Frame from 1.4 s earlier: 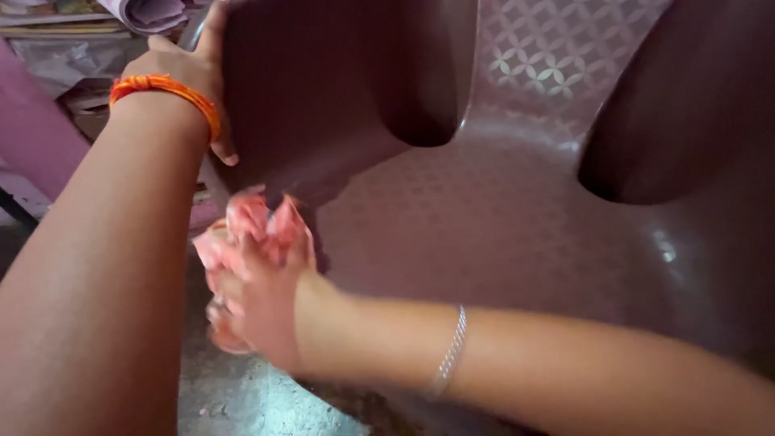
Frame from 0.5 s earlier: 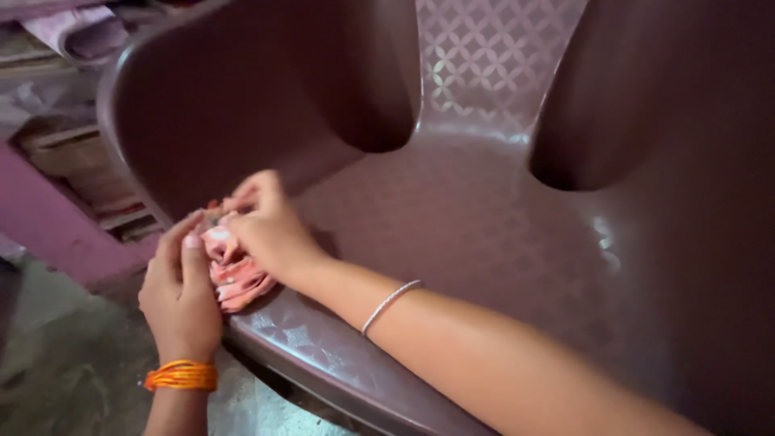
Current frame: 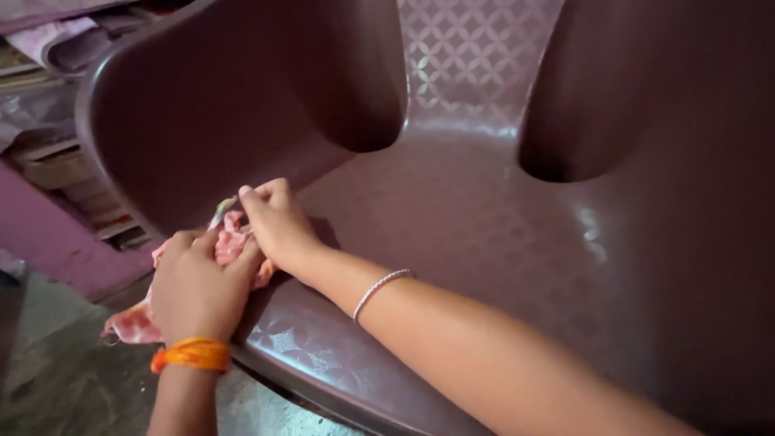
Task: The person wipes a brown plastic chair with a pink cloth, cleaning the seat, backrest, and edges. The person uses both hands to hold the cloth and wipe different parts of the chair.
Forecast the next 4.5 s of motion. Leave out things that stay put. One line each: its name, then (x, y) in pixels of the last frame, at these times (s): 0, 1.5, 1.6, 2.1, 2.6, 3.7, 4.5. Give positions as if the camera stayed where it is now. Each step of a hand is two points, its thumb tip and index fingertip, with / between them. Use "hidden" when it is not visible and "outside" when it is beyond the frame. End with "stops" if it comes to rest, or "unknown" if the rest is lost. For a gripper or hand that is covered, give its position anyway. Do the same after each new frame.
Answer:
pink patterned cloth: (212, 264) (301, 331) (337, 364) (315, 356) (272, 330) (262, 308) (216, 285)
left hand: (259, 239)/(218, 234) (296, 326)/(296, 326) (354, 365)/(339, 345) (338, 394)/(312, 352) (287, 339)/(255, 321) (248, 321)/(262, 288) (190, 297)/(210, 270)
right hand: (245, 188)/(260, 194) (266, 169)/(249, 200) (263, 167)/(243, 204) (275, 159)/(243, 207) (269, 164)/(239, 218) (278, 160)/(247, 214) (282, 165)/(251, 218)

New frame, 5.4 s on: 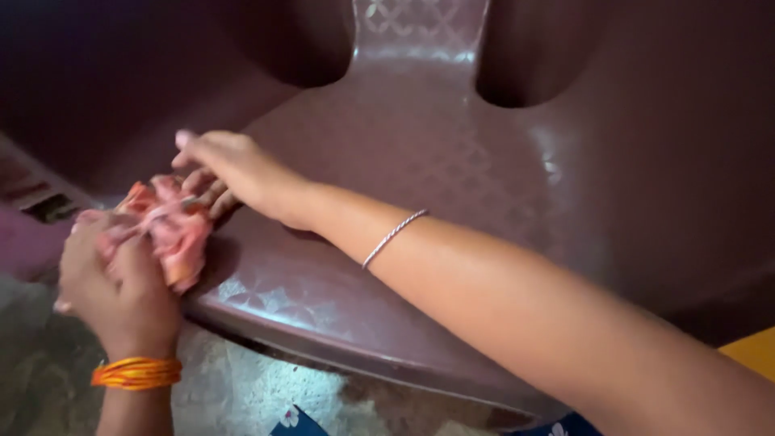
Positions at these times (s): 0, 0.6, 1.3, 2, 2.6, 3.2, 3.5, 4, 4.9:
pink patterned cloth: (150, 233) (161, 229) (223, 278) (206, 289) (194, 278) (203, 256) (216, 266) (260, 264) (232, 302)
left hand: (119, 262)/(128, 237) (74, 188)/(50, 159) (218, 156)/(231, 153) (231, 152)/(248, 153) (171, 120)/(194, 113) (135, 117)/(156, 115) (196, 128)/(212, 126) (188, 126)/(200, 122) (195, 143)/(209, 139)
right hand: (186, 137)/(181, 169) (159, 225)/(137, 176) (268, 371)/(193, 279) (247, 357)/(160, 297) (214, 407)/(139, 299) (204, 318)/(156, 258) (221, 341)/(201, 260) (314, 283)/(311, 251) (292, 371)/(243, 311)

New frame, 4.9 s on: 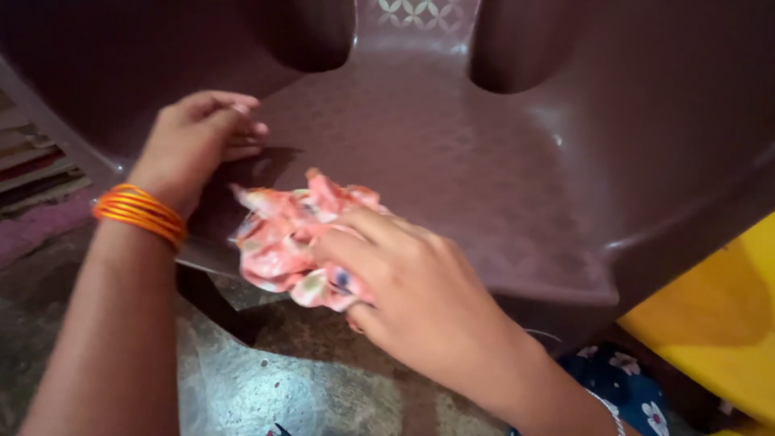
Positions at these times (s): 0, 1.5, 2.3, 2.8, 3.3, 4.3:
pink patterned cloth: (305, 242) (326, 214) (332, 226) (325, 225) (353, 257) (426, 289)
left hand: (244, 110)/(255, 107) (268, 116)/(242, 127) (274, 121)/(247, 131) (274, 124)/(244, 129) (272, 134)/(240, 134) (277, 137)/(248, 132)
right hand: (356, 308)/(317, 249) (384, 251)/(348, 229) (334, 264)/(317, 202) (283, 277)/(288, 209) (287, 296)/(296, 271) (396, 318)/(396, 288)

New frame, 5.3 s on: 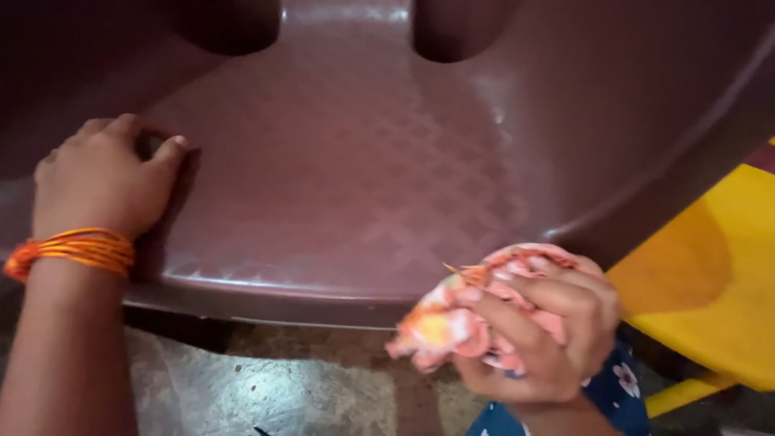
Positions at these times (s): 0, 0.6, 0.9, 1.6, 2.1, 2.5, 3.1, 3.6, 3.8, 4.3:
pink patterned cloth: (490, 310) (398, 310) (436, 311) (457, 306) (496, 307) (345, 297) (275, 294) (321, 274) (201, 273) (192, 298)
left hand: (186, 143)/(158, 138) (190, 140)/(156, 140) (182, 135)/(161, 137) (191, 138)/(156, 136) (191, 138)/(162, 138) (176, 116)/(160, 129) outside/(374, 328) (364, 314)/(334, 280) (241, 307)/(205, 286) (246, 296)/(185, 287)
right hand: (447, 331)/(472, 301) (341, 339)/(373, 297) (387, 336)/(419, 298) (416, 325)/(439, 299) (456, 331)/(481, 296) (324, 320)/(321, 278) (348, 339)/(306, 248) (452, 161)/(416, 111) (473, 152)/(415, 122) (321, 296)/(330, 225)

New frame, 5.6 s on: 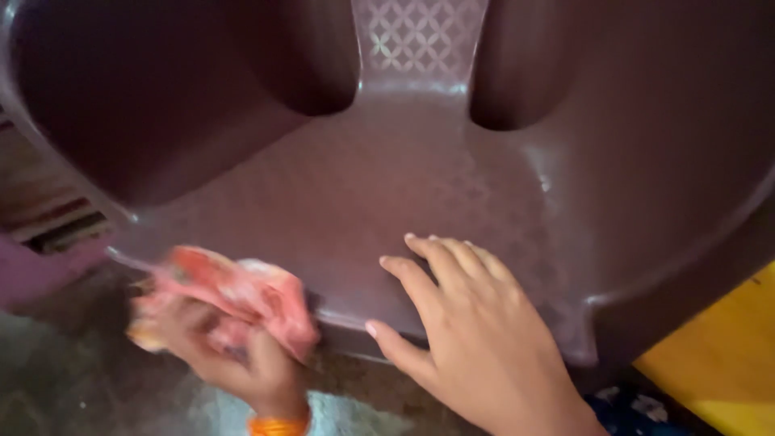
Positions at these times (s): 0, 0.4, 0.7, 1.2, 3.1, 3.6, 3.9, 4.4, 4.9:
pink patterned cloth: (225, 300) (151, 260) (164, 252) (155, 261) hidden hidden hidden (448, 335) (434, 315)
left hand: (242, 323)/(191, 290) (134, 258)/(102, 248) (187, 255)/(144, 242) (170, 261)/(120, 257) unknown
right hand: (374, 325)/(397, 255) (367, 323)/(392, 255) (368, 322)/(391, 256) (369, 320)/(389, 253) (371, 344)/(403, 255) (369, 353)/(404, 257) (459, 306)/(404, 240) (661, 155)/(547, 162) (648, 161)/(568, 163)

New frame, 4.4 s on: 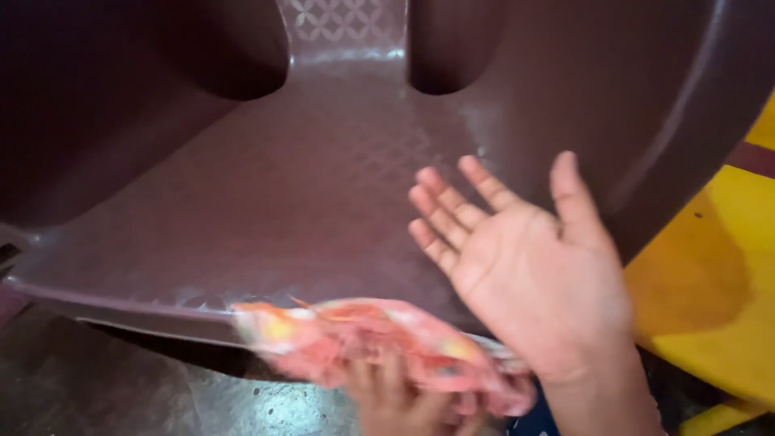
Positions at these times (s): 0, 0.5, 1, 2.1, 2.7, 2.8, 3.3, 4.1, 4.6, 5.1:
pink patterned cloth: (383, 351) (369, 330) (294, 306) (89, 278) (67, 267) (105, 282) (172, 273) (261, 246) (319, 231) (333, 255)
left hand: (476, 393)/(446, 347) (428, 381)/(411, 342) (366, 344)/(307, 276) (70, 276)/(69, 259) (48, 271)/(57, 278) (99, 281)/(88, 257) (182, 304)/(184, 267) (298, 243)/(275, 210) (338, 214)/(309, 181) (178, 162)/(161, 170)
right hand: (564, 151)/(458, 164) (550, 160)/(477, 164) (533, 184)/(475, 173) (288, 355)/(304, 278) (297, 368)/(312, 289) (298, 367)/(313, 287) (306, 362)/(317, 284) (324, 336)/(333, 292) (344, 345)/(335, 270) (335, 302)/(322, 185)

